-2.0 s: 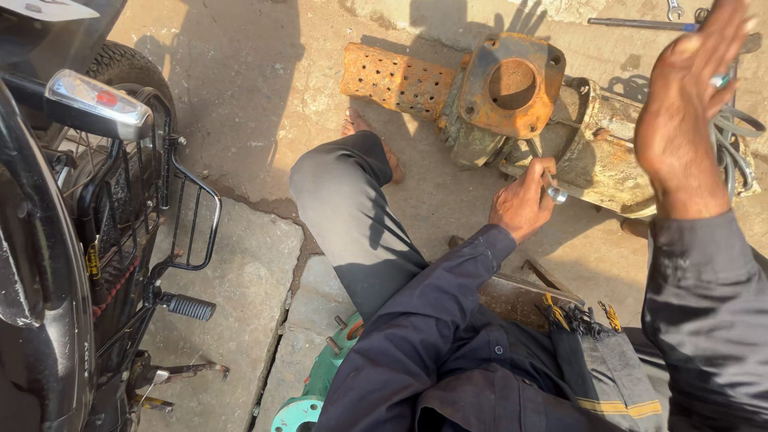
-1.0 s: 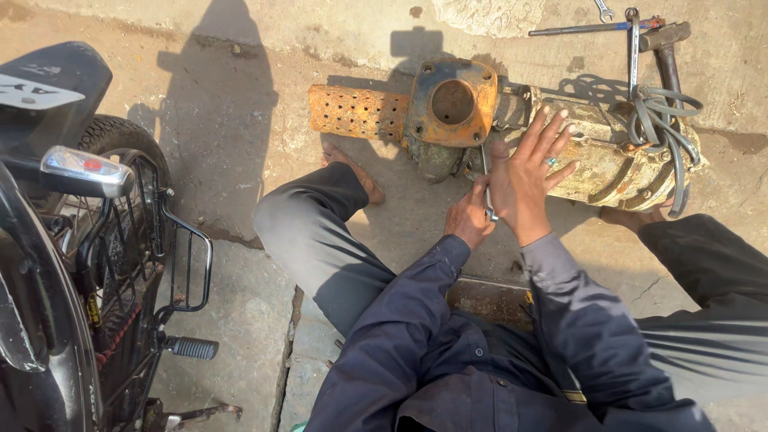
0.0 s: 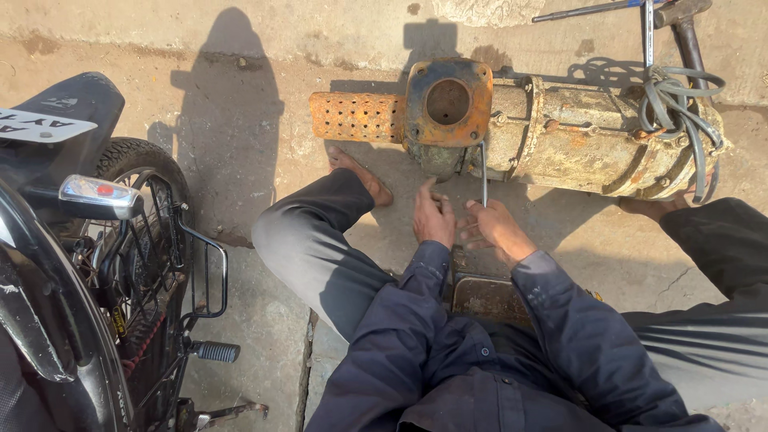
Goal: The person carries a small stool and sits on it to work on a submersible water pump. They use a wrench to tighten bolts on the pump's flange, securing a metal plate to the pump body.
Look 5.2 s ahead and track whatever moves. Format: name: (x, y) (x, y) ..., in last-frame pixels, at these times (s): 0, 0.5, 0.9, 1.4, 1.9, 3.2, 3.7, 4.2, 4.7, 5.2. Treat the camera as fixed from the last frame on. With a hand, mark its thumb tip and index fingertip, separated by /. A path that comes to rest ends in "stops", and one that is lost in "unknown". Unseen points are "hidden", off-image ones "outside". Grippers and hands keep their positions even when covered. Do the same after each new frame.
silver ring wrench: (485, 182) (476, 186) (471, 176) (485, 173) (509, 167) (503, 135) (496, 172) (484, 191) (477, 182) (475, 179)
left hand: (449, 196)/(440, 171) (469, 85)/(446, 59) (460, 94)/(445, 66) (449, 81)/(439, 55) (451, 77)/(441, 53) (462, 82)/(456, 55) (461, 88)/(457, 60) (458, 91)/(454, 65) (451, 92)/(449, 64) (444, 82)/(445, 58)
right hand: (470, 197)/(468, 201) (460, 189)/(461, 208) (460, 169)/(466, 176) (480, 164)/(475, 174) (512, 180)/(516, 193) (513, 134)/(533, 149) (494, 182)/(503, 189) (477, 200)/(486, 186) (468, 187)/(473, 185) (472, 187)/(470, 197)

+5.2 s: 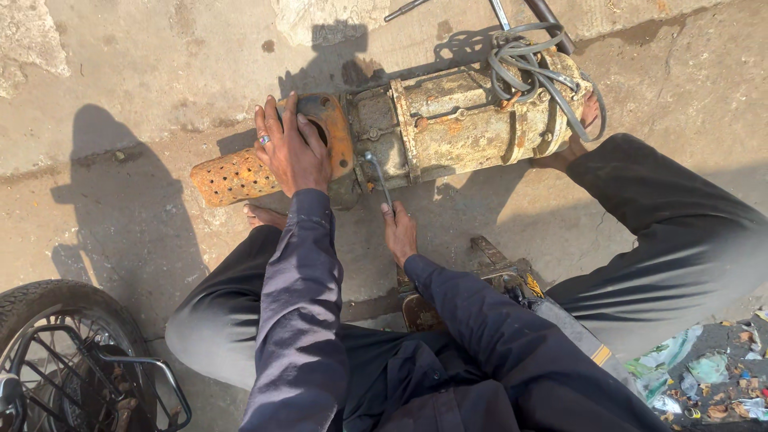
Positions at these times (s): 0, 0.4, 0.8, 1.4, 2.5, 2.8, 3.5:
silver ring wrench: (384, 191) (483, 121) (557, 69) (577, 7) (607, 16) (498, 31) (506, 39)
right hand: (383, 201)/(387, 208) (471, 143)/(481, 142) (548, 106)/(569, 78) (546, 34)/(573, 35) (567, 50)/(591, 44) (484, 48)/(521, 44) (511, 71)/(527, 62)

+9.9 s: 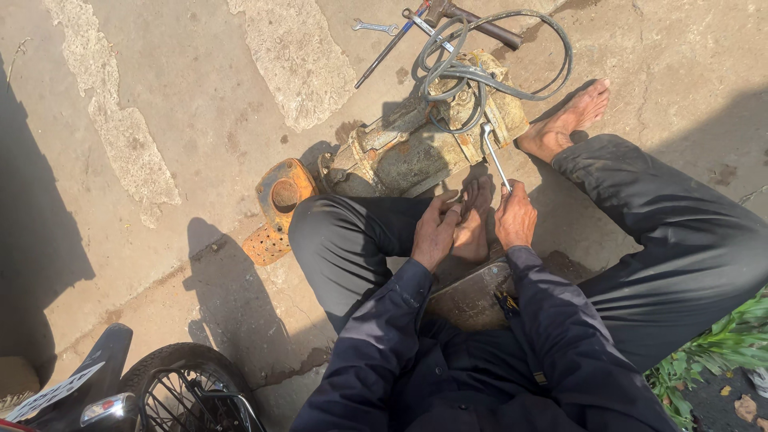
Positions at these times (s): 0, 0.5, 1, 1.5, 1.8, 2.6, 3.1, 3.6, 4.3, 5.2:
silver ring wrench: (498, 166) (495, 166) (495, 166) (497, 167) (499, 164) (513, 154) (475, 61) (548, 140) (507, 190) (496, 170)
left hand: (457, 208)/(456, 193) (470, 211)/(470, 197) (502, 162)/(482, 130) (478, 163)/(480, 141) (400, 111)/(385, 95) (416, 115)/(405, 104) (441, 142)/(435, 130) (493, 168)/(504, 164) (499, 150)/(503, 147) (508, 165)/(480, 142)
right hand: (501, 178)/(506, 175) (494, 171)/(500, 174) (499, 176)/(500, 175) (496, 170)/(493, 196) (496, 166)/(494, 195) (524, 159)/(520, 174) (465, 50)/(481, 51) (576, 92)/(572, 115) (513, 215)/(514, 217) (495, 198)/(504, 193)

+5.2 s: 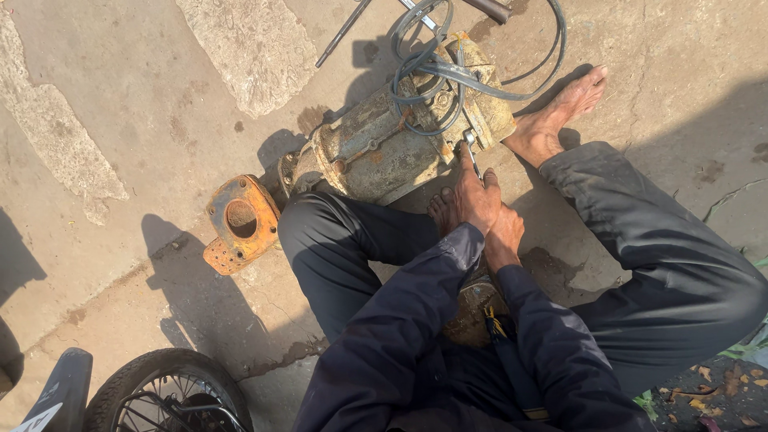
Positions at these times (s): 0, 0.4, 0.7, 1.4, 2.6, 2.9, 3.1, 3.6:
silver ring wrench: (478, 172) (484, 177) (492, 177) (479, 172) (474, 201) (485, 203) (477, 185) (475, 172)
left hand: (490, 169)/(460, 141) (481, 169)/(469, 134) (466, 153)/(468, 131) (462, 150)/(479, 141) (449, 160)/(464, 159) (484, 160)/(490, 157) (484, 146)/(485, 141) (493, 166)/(462, 139)
right hand: (476, 202)/(486, 195) (484, 200)/(492, 192) (496, 197)/(501, 179) (471, 192)/(483, 174) (475, 240)/(474, 230) (492, 233)/(513, 215) (479, 198)/(473, 191) (479, 187)/(466, 179)

